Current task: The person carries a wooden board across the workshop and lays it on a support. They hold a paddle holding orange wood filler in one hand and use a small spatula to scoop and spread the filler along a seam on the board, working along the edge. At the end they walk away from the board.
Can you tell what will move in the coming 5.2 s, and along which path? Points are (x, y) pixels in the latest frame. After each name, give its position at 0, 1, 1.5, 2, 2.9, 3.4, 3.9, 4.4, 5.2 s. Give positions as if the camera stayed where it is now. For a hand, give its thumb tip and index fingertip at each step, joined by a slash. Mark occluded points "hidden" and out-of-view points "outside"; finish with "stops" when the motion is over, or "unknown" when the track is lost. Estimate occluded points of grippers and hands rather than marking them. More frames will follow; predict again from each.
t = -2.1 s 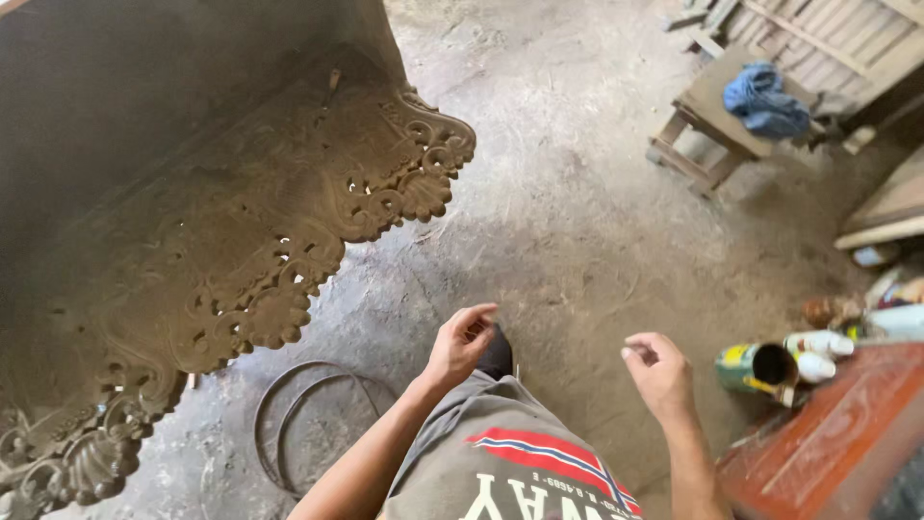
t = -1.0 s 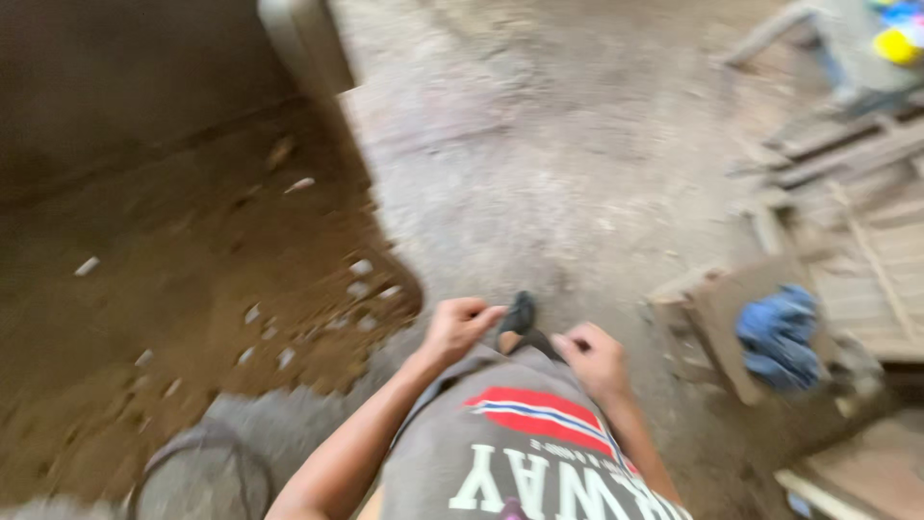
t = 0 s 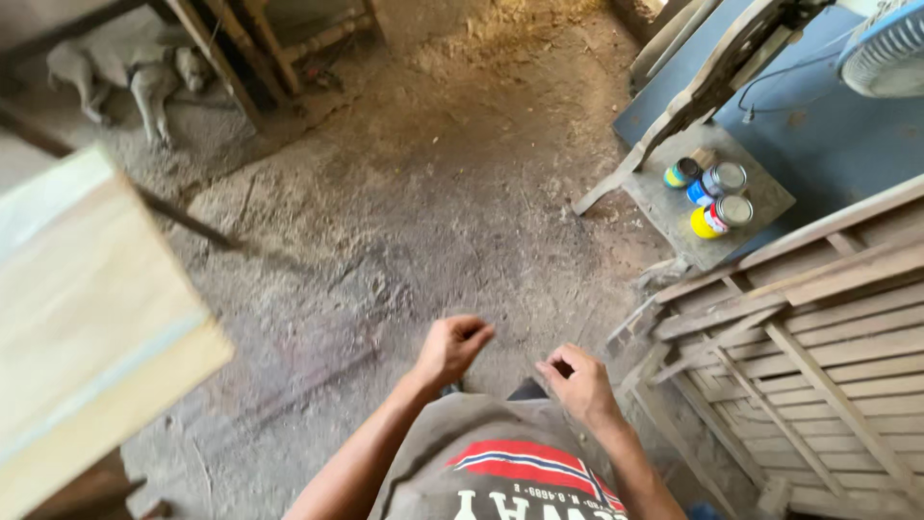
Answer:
round wooden paddle with orange filler: hidden hidden outside outside outside outside (339, 90) (205, 172) (238, 345)
small black-handled spatula: hidden hidden hidden outside outside outside (215, 112) (163, 197) (129, 287)
left hand: (490, 333)/(483, 333) outside outside outside outside (423, 60)/(437, 74) (391, 130)/(405, 132) (305, 200)/(327, 207) (326, 285)/(346, 285)
right hand: (541, 367)/(549, 367) outside outside outside outside outside (216, 101)/(209, 107) (149, 186)/(146, 197) (117, 284)/(120, 294)

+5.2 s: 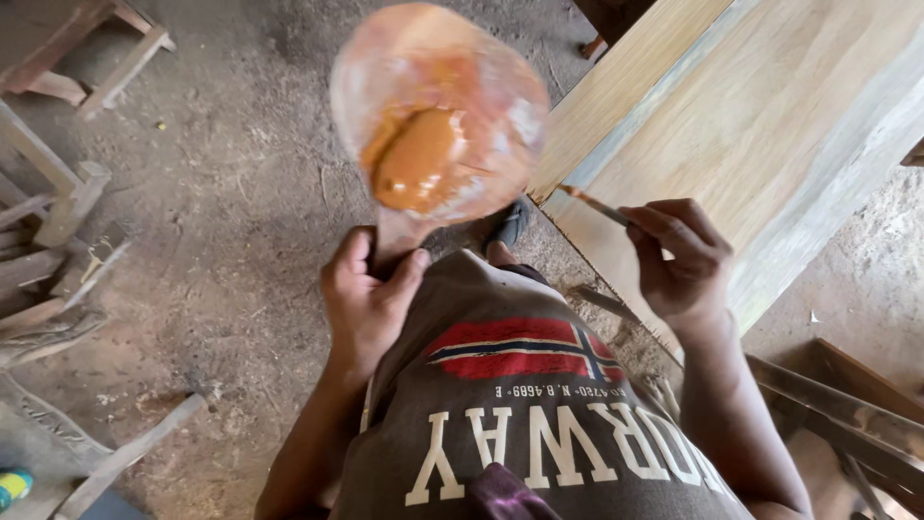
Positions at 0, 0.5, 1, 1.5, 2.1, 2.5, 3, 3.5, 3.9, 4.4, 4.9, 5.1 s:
round wooden paddle with orange filler: (436, 120) (411, 106) (379, 113) (382, 116) (417, 125) (413, 135) (409, 130) (407, 135) (398, 149) (411, 147) (390, 159) (390, 155)
small black-handled spatula: (618, 217) (602, 218) (596, 194) (615, 176) (629, 204) (627, 223) (636, 219) (659, 182) (631, 232) (659, 207) (653, 225) (628, 249)
left hand: (419, 249)/(396, 252) (393, 247)/(375, 254) (375, 250)/(358, 254) (373, 255)/(355, 258) (386, 255)/(369, 256) (387, 263)/(370, 265) (385, 258)/(366, 261) (380, 263)/(362, 269) (375, 269)/(358, 274) (378, 264)/(359, 272) (370, 270)/(351, 278) (369, 266)/(350, 273)
right hand: (630, 219)/(622, 207) (616, 224)/(603, 210) (618, 187)/(586, 193) (626, 173)/(598, 183) (648, 209)/(610, 199) (639, 230)/(604, 216) (646, 222)/(614, 216) (660, 184)/(624, 194) (646, 237)/(615, 223) (669, 214)/(634, 202) (658, 223)/(642, 211) (629, 252)/(608, 238)

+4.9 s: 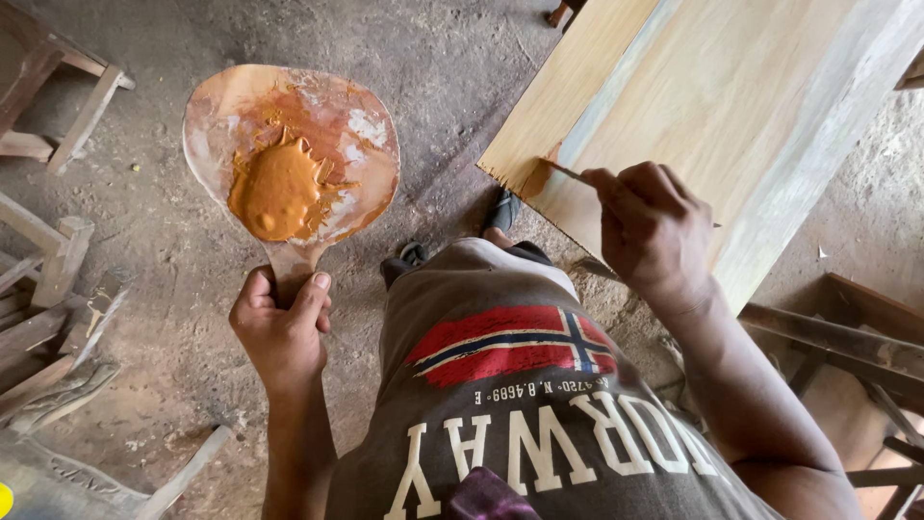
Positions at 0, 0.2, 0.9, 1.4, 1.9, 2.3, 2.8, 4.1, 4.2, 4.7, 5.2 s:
round wooden paddle with orange filler: (292, 159) (292, 155) (297, 155) (299, 151) (296, 150) (304, 159) (299, 160) (321, 106) (331, 80) (445, 80) (341, 181)
small black-handled spatula: (603, 186) (579, 216) (563, 228) (572, 200) (629, 153) (616, 104) (612, 154) (627, 155) (632, 130) (518, 184) (610, 153)
left hand: (322, 275)/(303, 286) (320, 271)/(302, 282) (319, 268)/(303, 279) (319, 266)/(302, 275) (319, 263)/(305, 273) (323, 269)/(309, 279) (321, 263)/(306, 274) (355, 223)/(336, 226) (363, 215)/(345, 215) (424, 226)/(400, 216) (381, 302)/(364, 303)
right hand: (608, 183)/(590, 173) (580, 219)/(556, 207) (565, 228)/(547, 217) (568, 198)/(554, 187) (627, 158)/(606, 144) (621, 107)/(580, 118) (604, 160)/(575, 147) (602, 157)/(585, 136) (627, 138)/(615, 120) (513, 203)/(474, 175) (618, 162)/(599, 151)

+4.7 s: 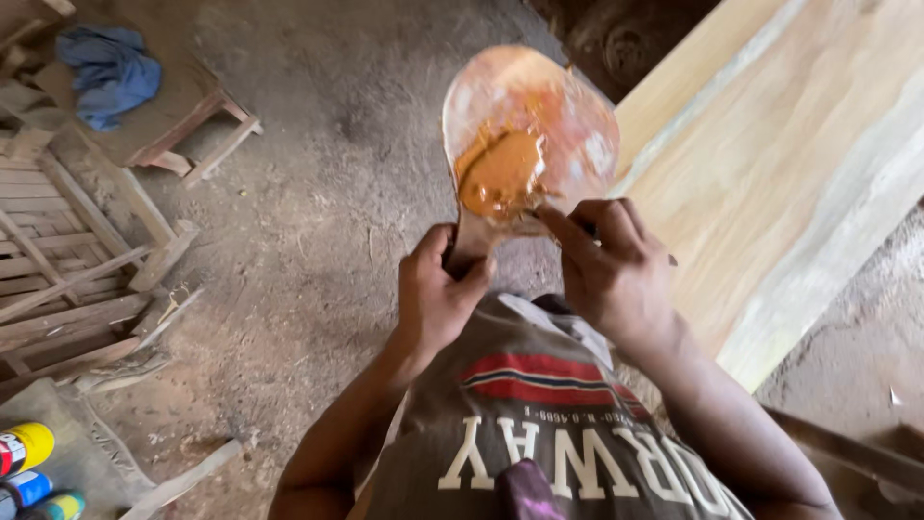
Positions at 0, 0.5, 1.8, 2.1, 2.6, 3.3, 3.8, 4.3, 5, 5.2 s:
round wooden paddle with orange filler: (525, 144) (425, 210) (388, 165) (388, 169) (422, 138) (420, 148) (423, 146) (421, 146) (411, 147) (409, 152)
small black-handled spatula: (575, 225) (658, 222) (683, 188) (678, 201) (689, 200) (642, 223) (649, 229) (704, 168) (708, 165) (697, 175)
left hand: (485, 258)/(467, 246) (434, 318)/(420, 316) (385, 264)/(374, 257) (388, 264)/(375, 260) (411, 236)/(400, 231) (410, 239)/(398, 231) (410, 240)/(397, 235) (405, 243)/(394, 238) stops
right hand: (568, 242)/(539, 211) (665, 231)/(648, 218) (691, 194)/(661, 179) (693, 206)/(668, 177) (680, 202)/(662, 189) (654, 213)/(640, 203) (663, 220)/(640, 206) (699, 183)/(679, 169) (711, 162)/(661, 156) (694, 174)/(658, 168)

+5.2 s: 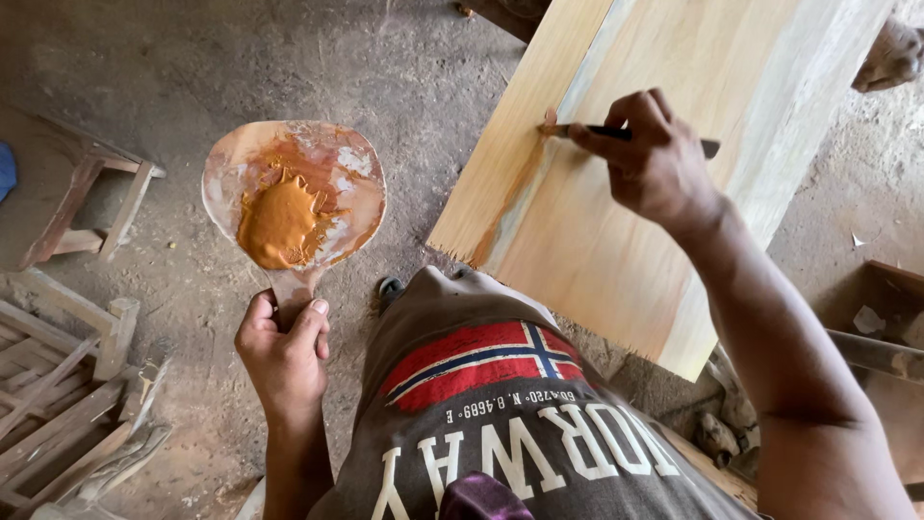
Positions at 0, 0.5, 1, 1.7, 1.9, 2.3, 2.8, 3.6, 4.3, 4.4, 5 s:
small black-handled spatula: (606, 133) (658, 65) (580, 177) (628, 141) (628, 91) (603, 105) (595, 114) (651, 29) (669, 28) (694, 3) (613, 132)
right hand: (603, 133)/(564, 136) (661, 70)/(626, 69) (585, 184)/(552, 168) (615, 130)/(593, 124) (628, 95)/(603, 85) (590, 110)/(561, 103) (599, 117)/(568, 104) (646, 35)/(624, 43) (678, 24)/(649, 30) (701, 10)/(666, 13) (618, 133)/(588, 124)

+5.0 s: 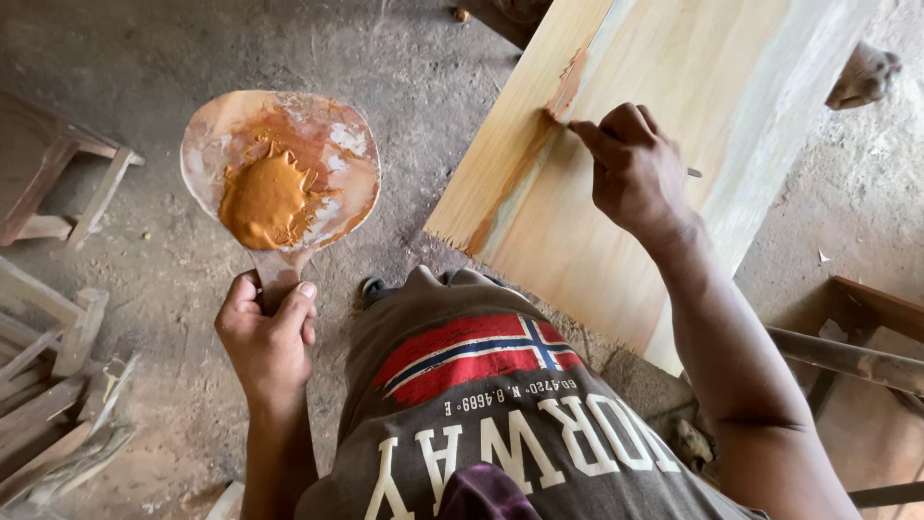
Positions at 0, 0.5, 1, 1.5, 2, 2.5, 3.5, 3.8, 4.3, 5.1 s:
round wooden paddle with orange filler: (280, 175) (278, 172) (281, 174) (285, 181) (291, 181) (370, 99) outside (271, 61) (229, 187) (344, 381)
small black-handled spatula: (602, 137) (594, 151) (602, 112) (642, 61) (613, 114) (703, 247) (715, 241) (591, 150) (527, 164) (616, 210)
left hand: (307, 287)/(290, 285) (305, 282)/(286, 283) (307, 284)/(292, 279) (310, 290)/(296, 283) (312, 287)/(299, 286) (381, 221)/(369, 216) (381, 133)/(362, 134) (317, 192)/(296, 193) (297, 287)/(275, 291) (430, 430)/(416, 439)
right hand: (606, 138)/(579, 128) (609, 145)/(582, 133) (611, 97)/(584, 87) (630, 77)/(609, 71) (607, 111)/(599, 105) (704, 241)/(705, 251) (706, 234)/(702, 248) (596, 156)/(586, 135) (528, 185)/(497, 167) (630, 209)/(614, 200)

